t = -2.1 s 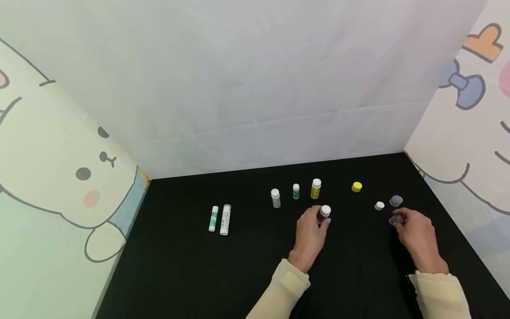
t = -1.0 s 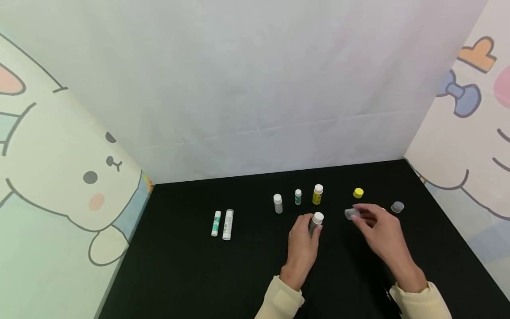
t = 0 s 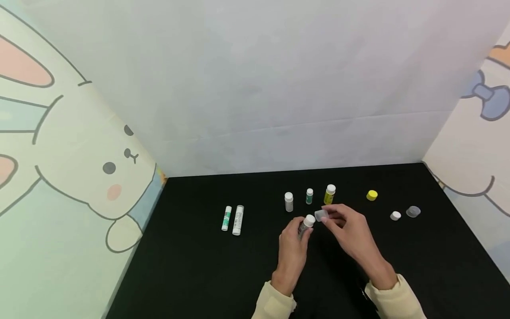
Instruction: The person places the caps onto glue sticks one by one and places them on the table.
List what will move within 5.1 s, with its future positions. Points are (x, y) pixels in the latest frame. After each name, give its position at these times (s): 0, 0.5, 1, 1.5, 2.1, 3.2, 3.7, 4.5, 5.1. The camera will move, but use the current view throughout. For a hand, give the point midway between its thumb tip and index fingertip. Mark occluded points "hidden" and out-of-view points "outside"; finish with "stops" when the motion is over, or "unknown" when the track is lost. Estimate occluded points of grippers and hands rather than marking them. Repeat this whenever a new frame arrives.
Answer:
white glue stick: (306, 225) (301, 227) (299, 228) (298, 230) (297, 232) (296, 233) (295, 234) (294, 234) (286, 233)
clear plastic cap: (321, 215) (314, 218) (310, 220) (308, 223) (305, 226) (303, 229) (301, 229) (299, 229) (290, 227)
left hand: (313, 228) (308, 229) (306, 230) (305, 232) (304, 233) (301, 235) (300, 235) (299, 237) (291, 235)
right hand: (326, 217) (318, 219) (313, 222) (309, 224) (307, 227) (305, 229) (303, 230) (302, 230) (292, 228)

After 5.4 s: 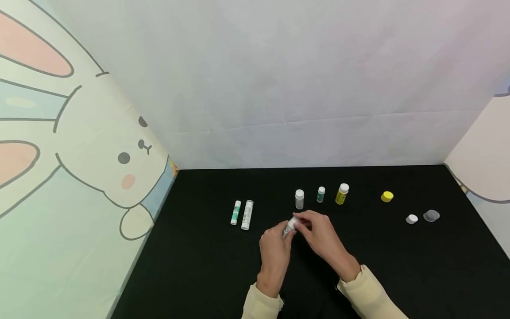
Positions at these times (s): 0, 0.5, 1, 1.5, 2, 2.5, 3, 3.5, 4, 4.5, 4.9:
white glue stick: (288, 228) (277, 224) (272, 220) (268, 217) (263, 215) (262, 215) (262, 213) (262, 211) (263, 219) stops
clear plastic cap: (294, 222) (281, 217) (275, 211) (269, 209) (265, 208) stops
left hand: (293, 229) (282, 225) (271, 223) (266, 221) (263, 222) (263, 225) (263, 225) (267, 222) (274, 218) (283, 217) (287, 216)
right hand: (295, 222) (283, 215) (276, 209) (270, 206) (264, 210) (264, 210) (264, 210) (270, 214) (285, 222) (310, 223) (334, 222)

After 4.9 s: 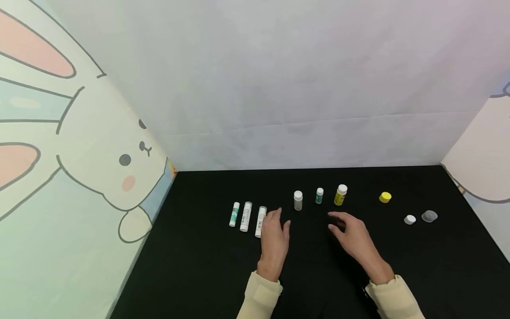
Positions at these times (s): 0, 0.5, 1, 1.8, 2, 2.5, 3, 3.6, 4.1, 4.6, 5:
clear plastic cap: (430, 216) (430, 216) (430, 216) (430, 216) (430, 216) (430, 216) (430, 216) (431, 217) (433, 217) (429, 212) (412, 211)
left hand: (286, 217) (290, 215) (292, 214) (293, 206) (294, 206) (298, 203) (301, 202) (301, 203) (300, 203) (300, 207) (300, 212)
right hand: (333, 223) (364, 223) (400, 221) (441, 216) (445, 216) (445, 216) (439, 218) (439, 218) (445, 217) (439, 214) (420, 211)

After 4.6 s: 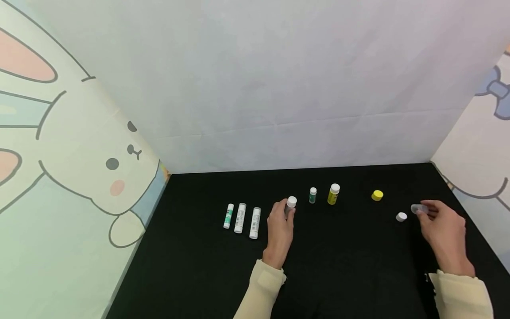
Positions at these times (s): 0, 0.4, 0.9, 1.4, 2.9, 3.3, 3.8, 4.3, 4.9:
white glue stick: (290, 206) (289, 210) (288, 215) (286, 217) (285, 222) (285, 223) stops
clear plastic cap: (419, 209) (402, 208) (381, 209) (365, 209) (338, 209) (328, 211) (317, 213) (309, 215) (301, 219)
left hand: (294, 207) (294, 212) (293, 217) (291, 219) (291, 224) (291, 225) (290, 227) stops
right hand: (429, 210) (411, 209) (388, 210) (371, 210) (343, 211) (332, 213) (321, 215) (313, 216) (304, 220)

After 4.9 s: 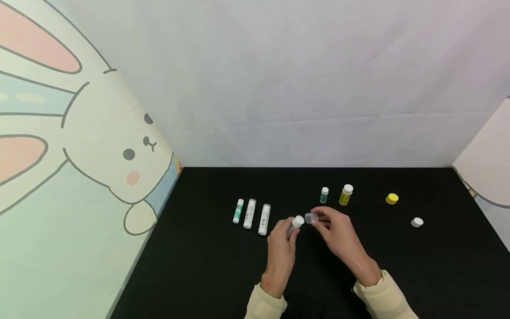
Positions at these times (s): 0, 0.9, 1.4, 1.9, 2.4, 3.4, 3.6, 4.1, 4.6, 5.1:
white glue stick: (295, 225) (295, 228) (294, 231) (296, 231) (297, 232) (286, 230) (282, 230) (269, 230) (254, 236) (243, 238)
clear plastic cap: (312, 218) (306, 221) (306, 224) (304, 225) (304, 228) (292, 226) (288, 224) (275, 225) (259, 229) (248, 230)
left hand: (301, 228) (300, 230) (301, 232) (302, 232) (303, 235) (290, 233) (286, 232) (273, 232) (256, 236) (245, 240)
right hand: (314, 219) (307, 223) (306, 224) (304, 227) (306, 228) (294, 227) (290, 226) (275, 226) (260, 230) (248, 232)

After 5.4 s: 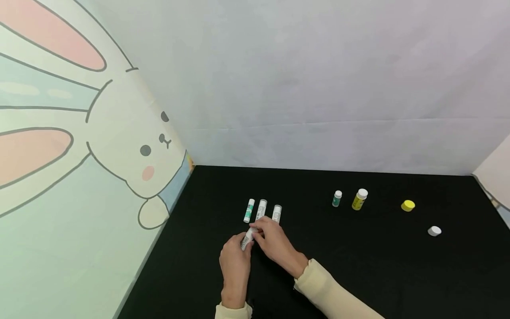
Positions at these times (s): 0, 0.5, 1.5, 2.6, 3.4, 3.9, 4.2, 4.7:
white glue stick: (247, 239) (241, 240) (241, 241) (242, 241) (238, 248) stops
left hand: (249, 242) (242, 244) (241, 249) (241, 240) (269, 235) (287, 234) (293, 232) (302, 228)
right hand: (251, 232) (242, 235) (243, 238) (253, 240) (283, 229) (305, 226) (321, 225) (352, 224)

